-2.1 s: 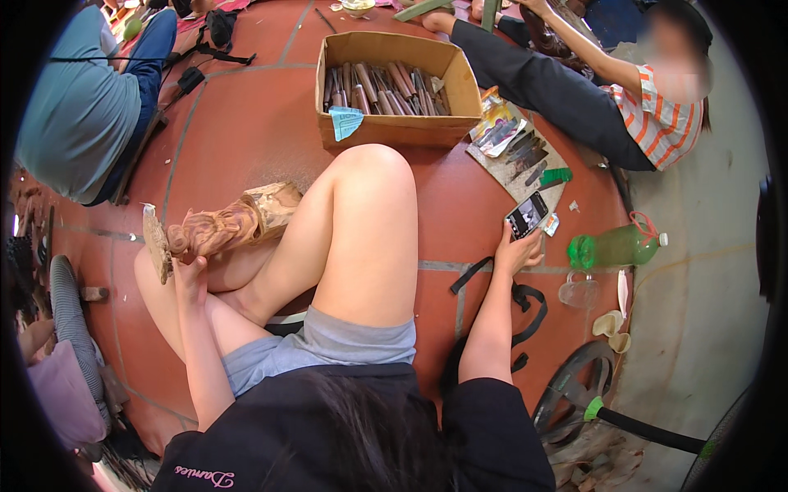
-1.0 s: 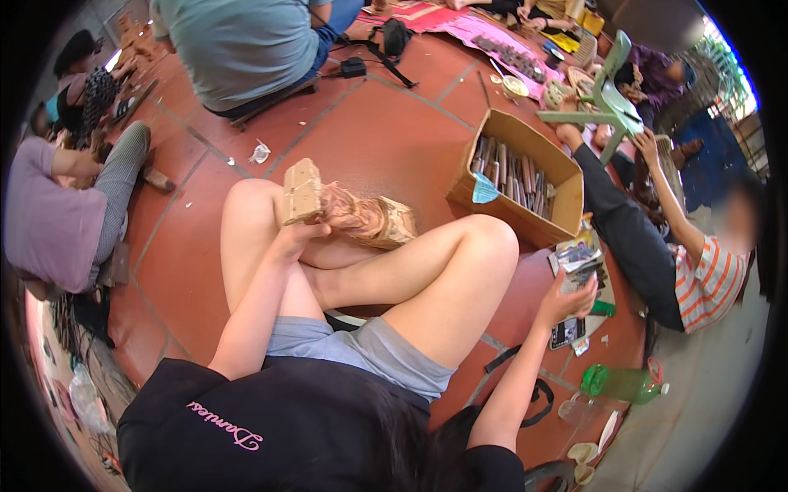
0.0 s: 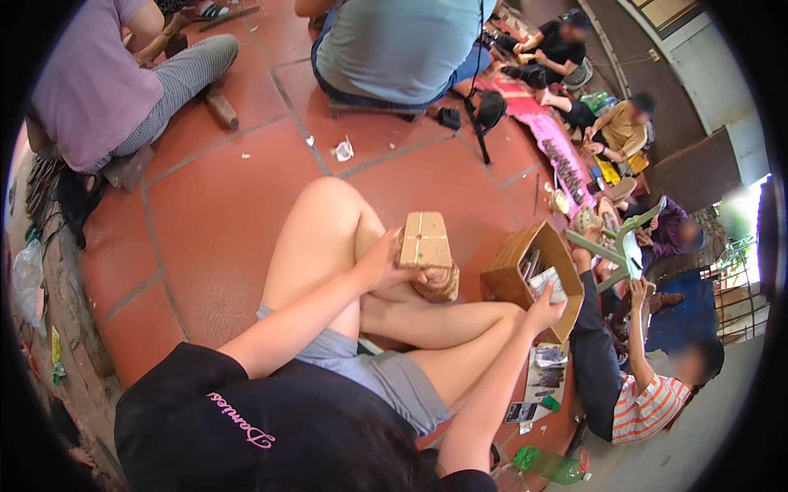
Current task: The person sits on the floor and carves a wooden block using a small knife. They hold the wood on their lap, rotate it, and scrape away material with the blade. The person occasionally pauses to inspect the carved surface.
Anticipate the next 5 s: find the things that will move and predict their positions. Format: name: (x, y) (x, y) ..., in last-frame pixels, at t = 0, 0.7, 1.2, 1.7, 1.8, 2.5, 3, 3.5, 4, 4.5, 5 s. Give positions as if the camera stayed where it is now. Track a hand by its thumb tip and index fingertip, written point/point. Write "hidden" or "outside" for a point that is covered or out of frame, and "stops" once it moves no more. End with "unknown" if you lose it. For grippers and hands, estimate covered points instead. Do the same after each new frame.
carved wooden statue: (432, 266) (427, 266) (426, 262) (427, 259) (425, 258) (425, 260) (425, 258) (415, 255) (399, 246) stops
blue and white sandpaper piece: (547, 285) (473, 283) (478, 273) (475, 266) (472, 264) (458, 275) (452, 274) (448, 275) (449, 269) (452, 260) (439, 263)
left hand: (427, 281)/(427, 235) (418, 278)/(419, 238) (422, 276)/(425, 243) (424, 275)/(425, 239) (421, 275)/(422, 240) (418, 276)/(417, 250) (418, 277)/(417, 250) (405, 271)/(402, 247) (388, 259)/(379, 239) (394, 257)/(389, 232) (396, 256)/(383, 250)
right hand: (550, 282)/(553, 281) (491, 275)/(486, 265) (493, 268)/(484, 256) (489, 267)/(482, 253) (485, 266)/(479, 251) (454, 269)/(460, 266) (450, 268)/(456, 271) (445, 269)/(455, 272) (448, 266)/(455, 269) (443, 259)/(454, 258) (439, 262)/(457, 258)

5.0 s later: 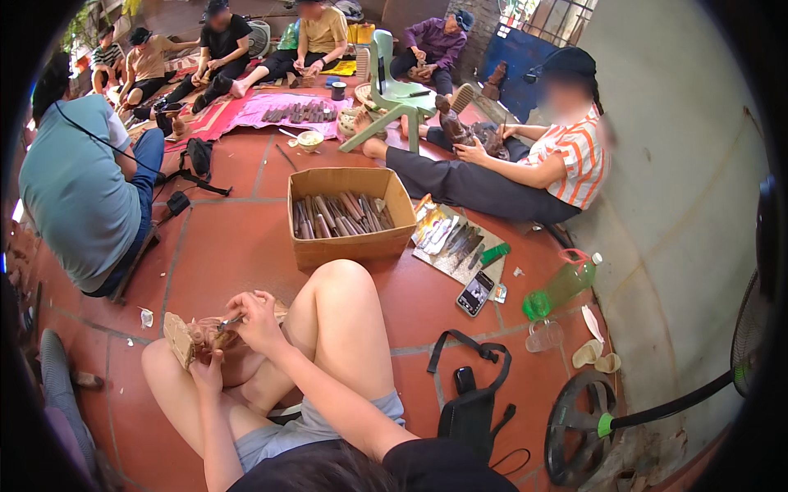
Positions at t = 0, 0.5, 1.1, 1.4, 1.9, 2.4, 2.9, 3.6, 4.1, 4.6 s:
blue and white sandpaper piece: (230, 321) (223, 322) (215, 329) (212, 329) (219, 325) (211, 327) (219, 324) (217, 322) (219, 319) (245, 305)
left hand: (217, 347)/(214, 350) (218, 350)/(209, 344) (218, 351)/(205, 336) (221, 351)/(208, 335) (222, 351)/(207, 333) (223, 353)/(208, 335) (224, 353)/(210, 338) (224, 352)/(213, 340) (224, 350)/(213, 340) (225, 348)/(216, 366)
right hand: (232, 319)/(235, 303) (228, 321)/(230, 309) (220, 327)/(223, 317) (215, 327)/(218, 316) (222, 321)/(225, 314) (216, 321)/(221, 314) (222, 324)/(225, 314) (215, 323)/(222, 311) (215, 322)/(221, 315) (242, 300)/(248, 296)

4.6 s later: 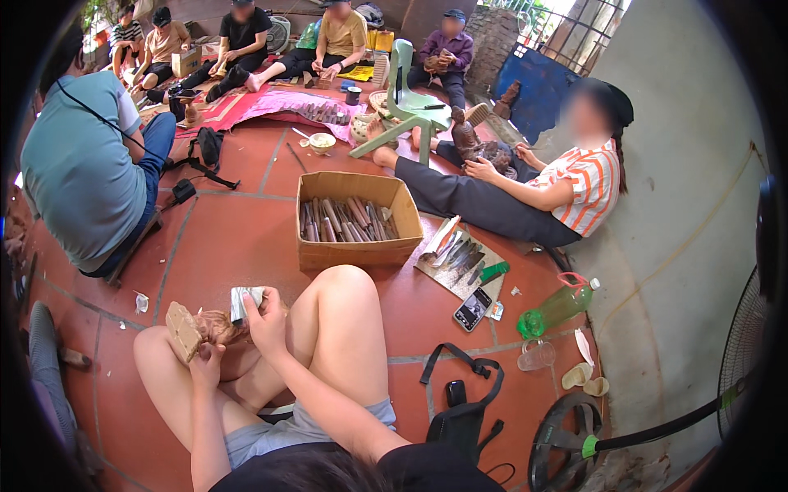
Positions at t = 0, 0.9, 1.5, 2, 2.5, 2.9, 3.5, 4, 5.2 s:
carved wooden statue: (217, 327) (208, 331) (208, 337) (210, 338) (210, 338) (206, 337) (229, 329) (241, 321) (251, 326)
blue and white sandpaper piece: (246, 301) (215, 309) (222, 330) (222, 324) (221, 322) (218, 323) (224, 309) stops
left hand: (222, 342)/(210, 359) (224, 351)/(199, 328) (233, 354)/(199, 318) (235, 354)/(202, 320) (235, 355)/(194, 318) (221, 349)/(205, 333) (227, 350)/(193, 321) (236, 344)/(200, 305) (250, 340)/(225, 314)
right hand: (245, 296)/(251, 293) (218, 334)/(214, 311) (219, 341)/(210, 315) (222, 331)/(218, 312) (222, 328)/(220, 313) (221, 326)/(219, 316) (416, 281)/(427, 274) (466, 319)/(486, 315) (462, 318)/(472, 315)

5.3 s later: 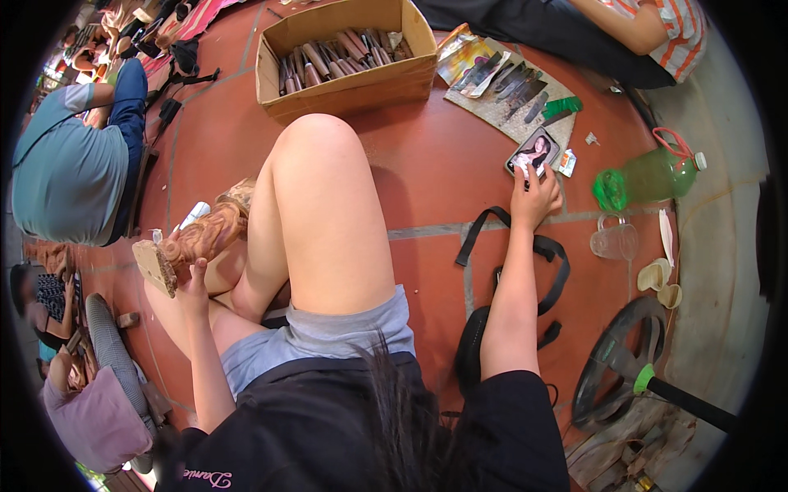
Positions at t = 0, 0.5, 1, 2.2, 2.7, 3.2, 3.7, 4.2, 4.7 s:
carved wooden statue: (207, 235) (212, 241) (205, 255) (218, 266) stops
blue and white sandpaper piece: (195, 215) (195, 215) (195, 215) (219, 239) (228, 214) (233, 221) (216, 234) (212, 244) (213, 224)
left hand: (204, 255)/(176, 234) (214, 265)/(204, 253) (214, 284)/(199, 249) (246, 277)/(186, 245) (237, 278)/(190, 249) (235, 278)/(199, 259) (238, 278)/(199, 257) (241, 274)/(191, 247) (240, 276)/(192, 248)
right hand: (517, 169)/(531, 167) (526, 169)/(538, 167) (542, 137)/(552, 142) (215, 252)/(214, 232) (219, 225)/(227, 205) (219, 229)/(228, 213) (206, 245)/(214, 229) (203, 250)/(208, 242) (204, 239)/(211, 230)

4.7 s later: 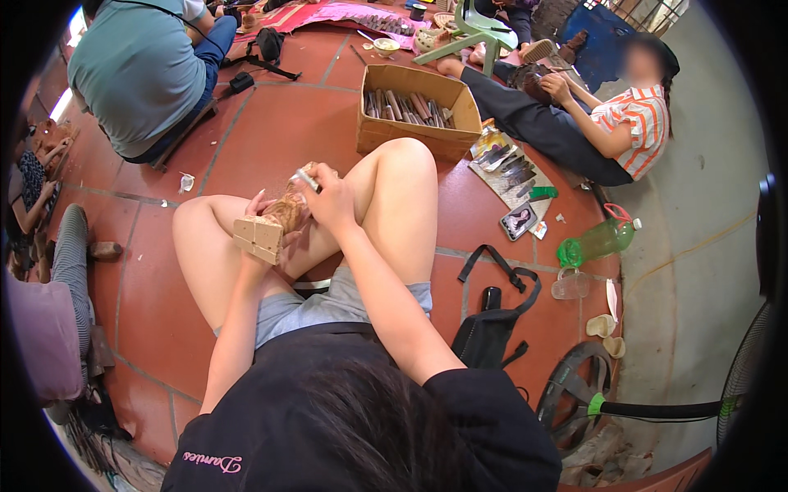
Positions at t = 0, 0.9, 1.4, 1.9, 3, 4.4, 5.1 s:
blue and white sandpaper piece: (307, 180) (292, 191) (279, 201) (301, 182) (296, 192) (291, 196) (306, 183)
right hand: (295, 186)/(305, 182) (283, 197)/(290, 193) (279, 198)/(287, 195) (292, 192)/(301, 187) (289, 198)/(295, 192) (293, 193)/(300, 190) (301, 187)/(306, 186)

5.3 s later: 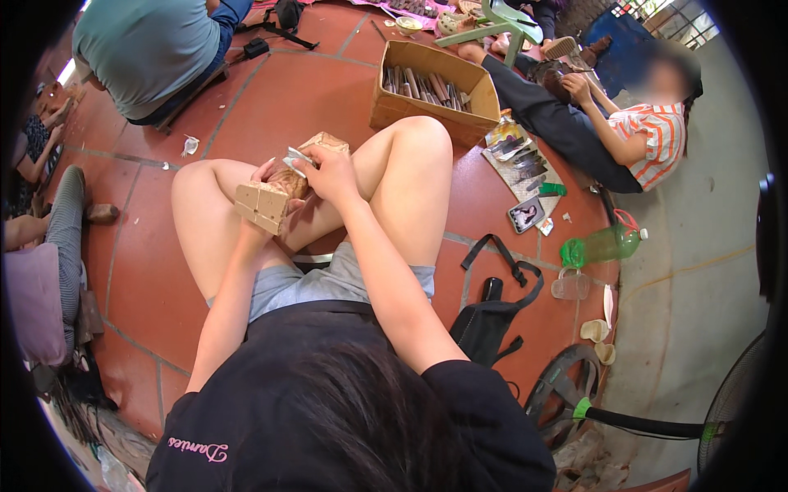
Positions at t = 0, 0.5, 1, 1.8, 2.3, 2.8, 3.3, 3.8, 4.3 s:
blue and white sandpaper piece: (298, 160) (317, 151) (293, 165) (282, 173) (303, 150) (295, 151) (276, 170) (294, 150) (282, 173)
right hand: (299, 158)/(306, 154) (307, 158)/(314, 153) (299, 164)/(302, 159) (290, 166)/(294, 163) (298, 157)/(302, 154) (294, 160)/(300, 156) (279, 166)/(285, 165) (291, 161)/(296, 161) (288, 171)/(293, 167)

